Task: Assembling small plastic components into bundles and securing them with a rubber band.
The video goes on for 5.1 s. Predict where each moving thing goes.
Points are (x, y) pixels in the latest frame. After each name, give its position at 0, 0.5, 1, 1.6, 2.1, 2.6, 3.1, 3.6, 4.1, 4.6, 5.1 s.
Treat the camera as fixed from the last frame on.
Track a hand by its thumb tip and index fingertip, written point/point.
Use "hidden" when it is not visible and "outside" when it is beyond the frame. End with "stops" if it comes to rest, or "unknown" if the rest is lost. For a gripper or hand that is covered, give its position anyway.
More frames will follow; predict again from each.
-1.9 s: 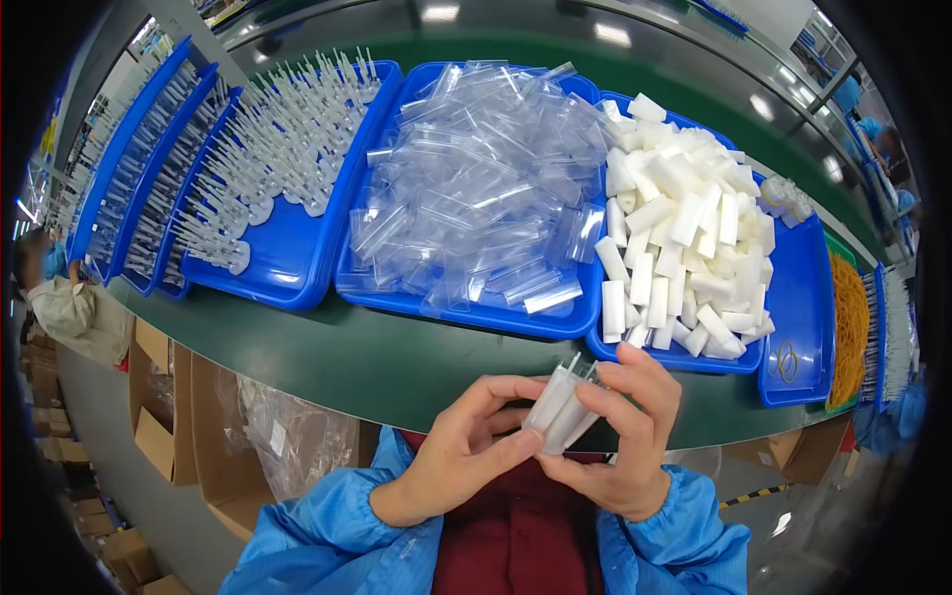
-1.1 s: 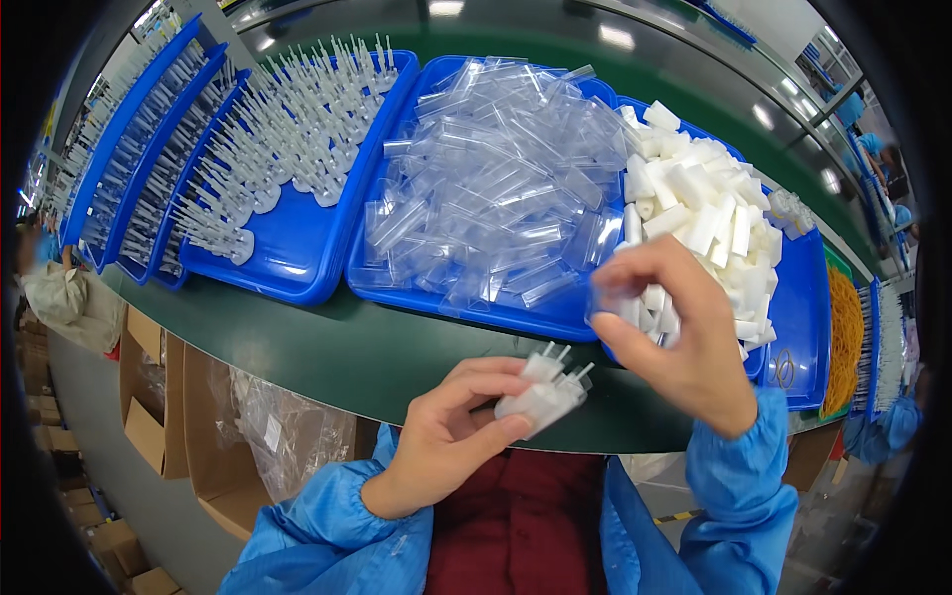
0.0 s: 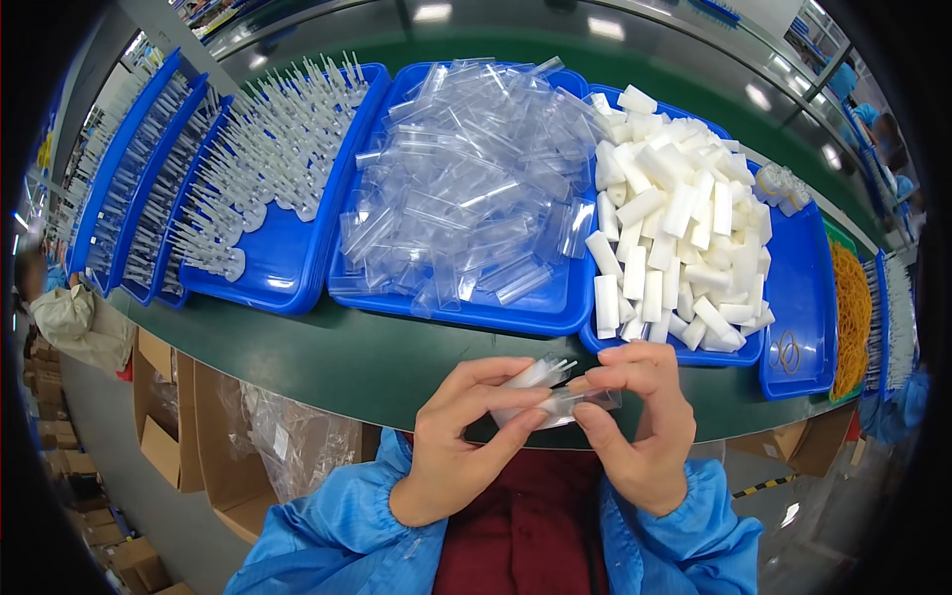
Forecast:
pronged holder with sleeved foam bundle: (533, 396) (545, 382) (565, 409) (585, 441) (556, 413) (551, 403) (565, 442) (531, 452) (559, 459) (510, 414) (580, 450)
clear plastic sleeve: (585, 402) (585, 375) (576, 414) hidden hidden hidden hidden hidden hidden hidden hidden
yellow rubber band: (787, 353) (787, 353) (787, 353) (787, 353) (784, 350) (701, 372) (675, 388) (635, 410) (528, 466) (601, 452) (557, 450)
left hand: (537, 417)/(539, 392) (543, 434)/(542, 367) (550, 432)/(545, 354) (606, 470)/(622, 442) (600, 456)/(587, 419) (602, 428)/(579, 406) (596, 466)/(591, 428) (596, 468)/(583, 430) (586, 475)/(611, 387) (579, 455)/(554, 381) (585, 455)/(608, 354)
right hand: (576, 410)/(594, 372) (568, 407)/(606, 328) (553, 443)/(579, 354) (566, 476)/(597, 403) (780, 359)/(785, 354) (730, 387)/(732, 374) (540, 490)/(558, 385) (776, 400)/(721, 321) (573, 476)/(599, 417) (638, 497)/(590, 358) (554, 473)/(576, 407)

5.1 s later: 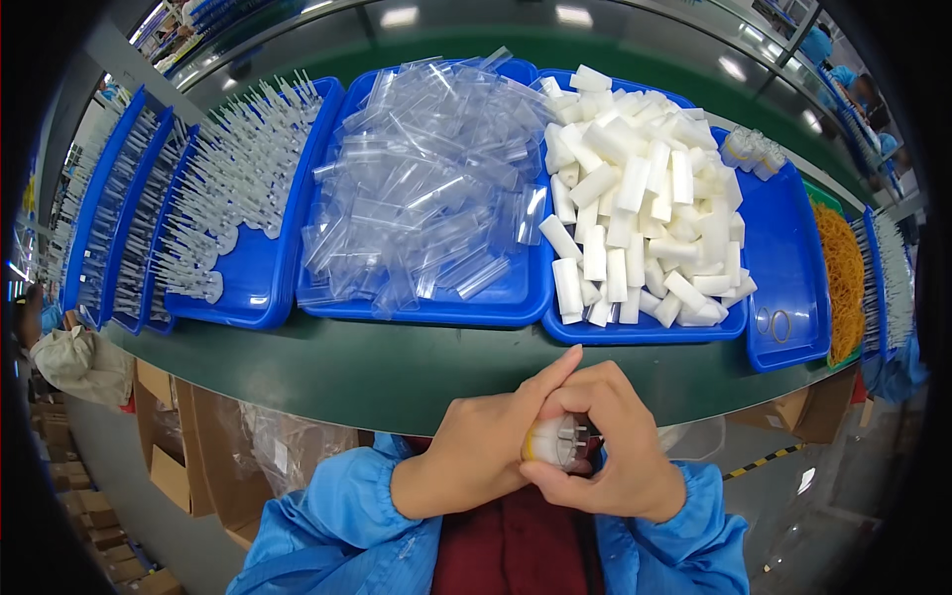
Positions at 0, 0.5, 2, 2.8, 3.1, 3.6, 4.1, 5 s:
pronged holder with sleeved foam bundle: (553, 440) (544, 430) (570, 427) (572, 436) (572, 447) (590, 450) (793, 185) (776, 162)
yellow rubber band: (531, 442) (516, 436) (571, 416) (578, 437) (578, 443) (601, 462) (792, 187) hidden
left hand: (564, 445)/(573, 341) (577, 459)/(573, 370) (551, 483)/(550, 365) (541, 480)/(585, 392) (547, 484)/(580, 406) (561, 494)/(609, 414) (543, 439)/(565, 388) (278, 321)/(266, 299)
right hand: (530, 465)/(541, 397) (536, 466)/(540, 384) (561, 477)/(583, 371) (571, 467)/(575, 368) (585, 456)/(565, 374) (594, 455)/(584, 387) (792, 184)/(801, 168) (568, 310)/(578, 267)

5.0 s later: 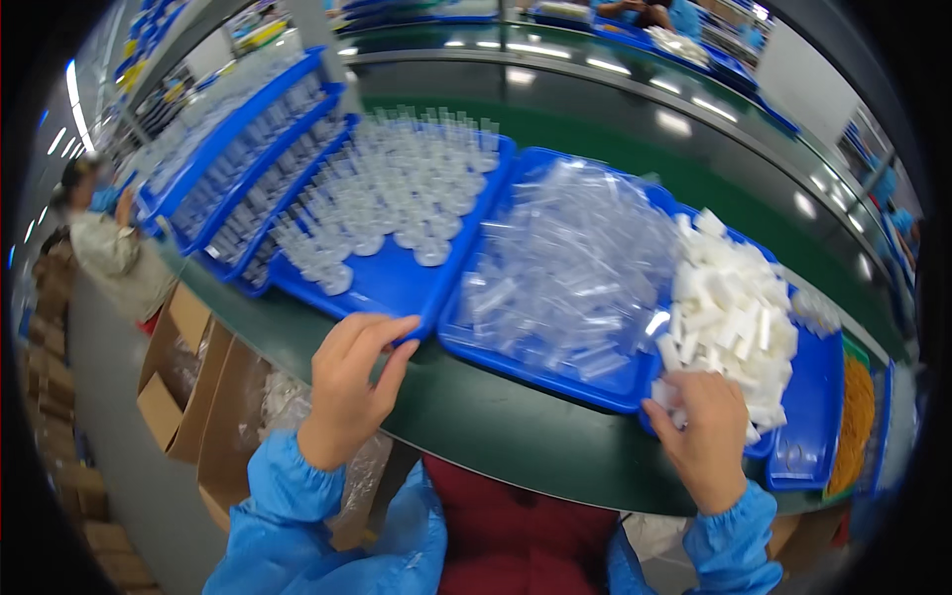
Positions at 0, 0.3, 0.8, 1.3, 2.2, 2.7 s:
white pronged plastic holder: (431, 245) (426, 257) (493, 331) (624, 483) (591, 460) (594, 462)
white foam wedge: (665, 396) (665, 395) (689, 443) (666, 436) (595, 466) (597, 467)
white foam wedge: (666, 353) (666, 353) (666, 353) (666, 353) (660, 347) (631, 457)
left hand: (408, 345)/(412, 322) (417, 288)/(428, 272) (456, 371)/(474, 349) (578, 517)/(612, 510) (552, 494)/(586, 483) (557, 500)/(590, 489)
right hand: (649, 407)/(668, 376) (667, 413)/(669, 382) (683, 450)/(700, 414) (670, 440)/(676, 411) (672, 367)/(672, 331) (632, 464)/(635, 436)

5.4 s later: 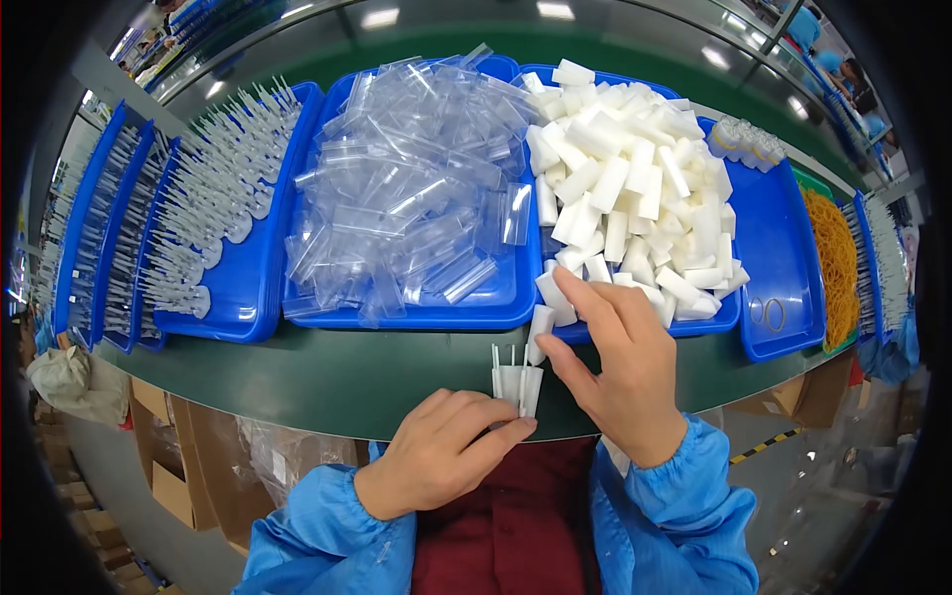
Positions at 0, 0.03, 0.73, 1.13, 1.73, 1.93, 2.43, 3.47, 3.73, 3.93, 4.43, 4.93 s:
white pronged plastic holder: (516, 397) (516, 397) (514, 394) (511, 393) (514, 396) (513, 403) (504, 402) (524, 414) (520, 407) (522, 406) (513, 409) (501, 408)
white foam wedge: (556, 295) (556, 295) (565, 306) (594, 302) (531, 393) (524, 413) (517, 402) hidden hidden hidden hidden hidden
white foam wedge: (540, 333) (540, 333) (540, 333) (540, 333) (540, 333) (540, 333) (562, 333) (561, 364) (535, 396) (541, 400) (520, 423) (512, 410)
left hand: (493, 441)/(527, 426) (493, 441)/(528, 426) (491, 438)/(526, 420) (496, 448)/(527, 430) (490, 444)/(513, 436) (490, 439)/(495, 419) (484, 451)/(512, 434) (503, 474)/(534, 449) (499, 466)/(526, 444) (495, 467)/(525, 445) (481, 462)/(499, 442) (486, 451)/(495, 436)
right hand: (563, 339)/(570, 299) (557, 334)/(564, 290) (575, 318)/(575, 279) (605, 307)/(609, 257) (544, 401)/(541, 364) (535, 423)/(525, 385) (569, 350)/(573, 314) (584, 354)/(585, 326) (570, 372)/(564, 352) (564, 391)/(557, 362) (532, 435)/(510, 409) (577, 349)/(582, 307)

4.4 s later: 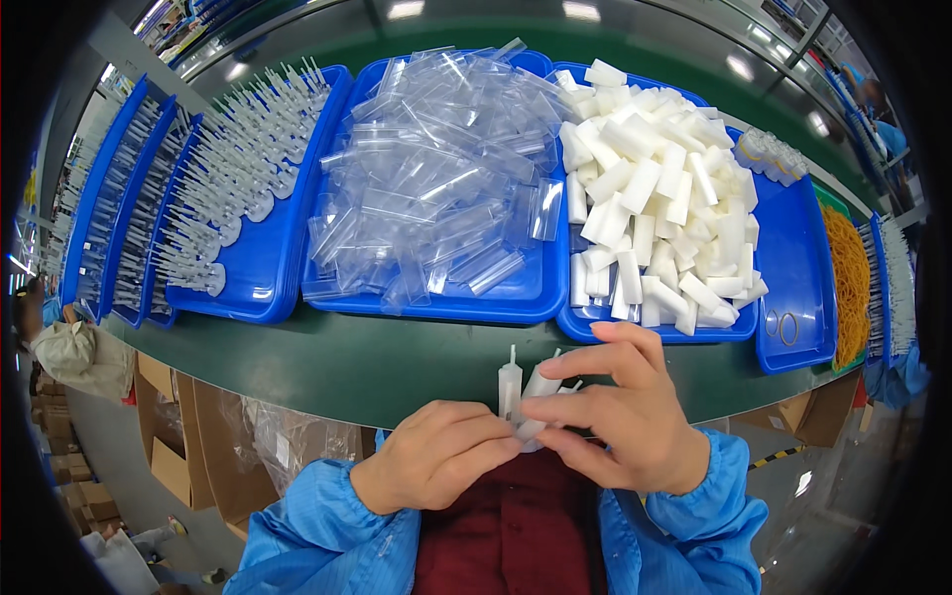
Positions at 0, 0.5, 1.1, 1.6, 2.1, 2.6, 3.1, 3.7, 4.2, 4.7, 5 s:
white pronged plastic holder: (531, 405) (517, 403) (536, 394) (537, 370) (551, 401) (547, 408) (519, 415) (485, 391) (504, 394) stops
white foam wedge: hidden hidden (551, 406) (569, 393) (576, 364) (558, 416) (521, 427) hidden hidden hidden hidden
clear plastic sleeve: hidden hidden hidden hidden hidden hidden hidden (541, 295) (566, 362) (570, 382) (563, 386)
left hand: (493, 456)/(513, 438) (499, 446)/(510, 431) (516, 453)/(540, 430) (533, 438)/(534, 421) (515, 458)/(554, 440) (512, 438)/(516, 410) (498, 440)/(509, 395) (474, 420)/(479, 378) (498, 421)/(506, 381) (500, 416)/(513, 380) (505, 422)/(510, 388)
right hand: (548, 432)/(531, 404) (597, 348)/(606, 306) (545, 418)/(545, 395) (577, 403)/(556, 349) (596, 364)/(594, 335) (558, 433)/(567, 388) (559, 413)/(554, 387) (548, 307)/(524, 240) (561, 378)/(568, 322) (576, 396)/(576, 341) (564, 395)/(567, 354)

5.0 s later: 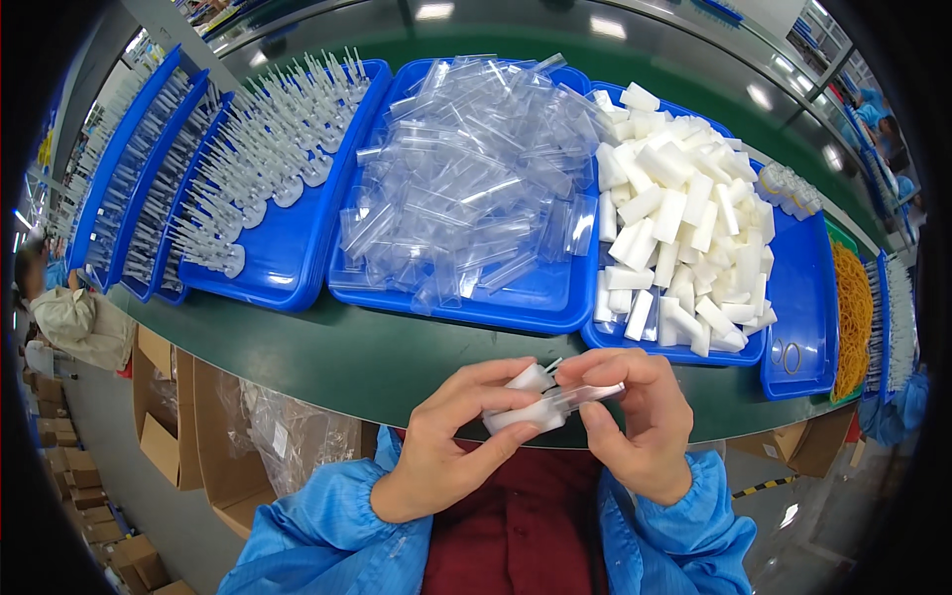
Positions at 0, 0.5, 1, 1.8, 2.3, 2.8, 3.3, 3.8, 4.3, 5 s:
white pronged plastic holder: (527, 402) (522, 403) (515, 390) (518, 415) (508, 374) (524, 372) (544, 392) (540, 397) (541, 389) (558, 390)
clear plastic sleeve: (583, 396) (569, 401) (552, 397) (537, 434) hidden hidden hidden hidden hidden hidden
clear plastic sleeve: hidden hidden hidden hidden hidden (590, 345) (605, 390) (590, 399) (583, 397) (570, 393)
left hand: (521, 428)/(528, 395) (525, 422)/(529, 395) (521, 423)/(523, 379) (494, 448)/(501, 385) (503, 403)/(512, 355) (524, 403)/(533, 361) (539, 416)/(553, 384) (535, 414)/(548, 393) (541, 419)/(552, 375) (568, 446)/(556, 357)
right hand: (583, 405)/(590, 365) (573, 415)/(582, 374) (565, 406)/(571, 365) (549, 445)/(564, 404) (551, 274)/(513, 254) (605, 322)/(619, 256) (591, 389)/(639, 358) (569, 403)/(631, 366) (560, 396)/(608, 371) (541, 422)/(578, 333)

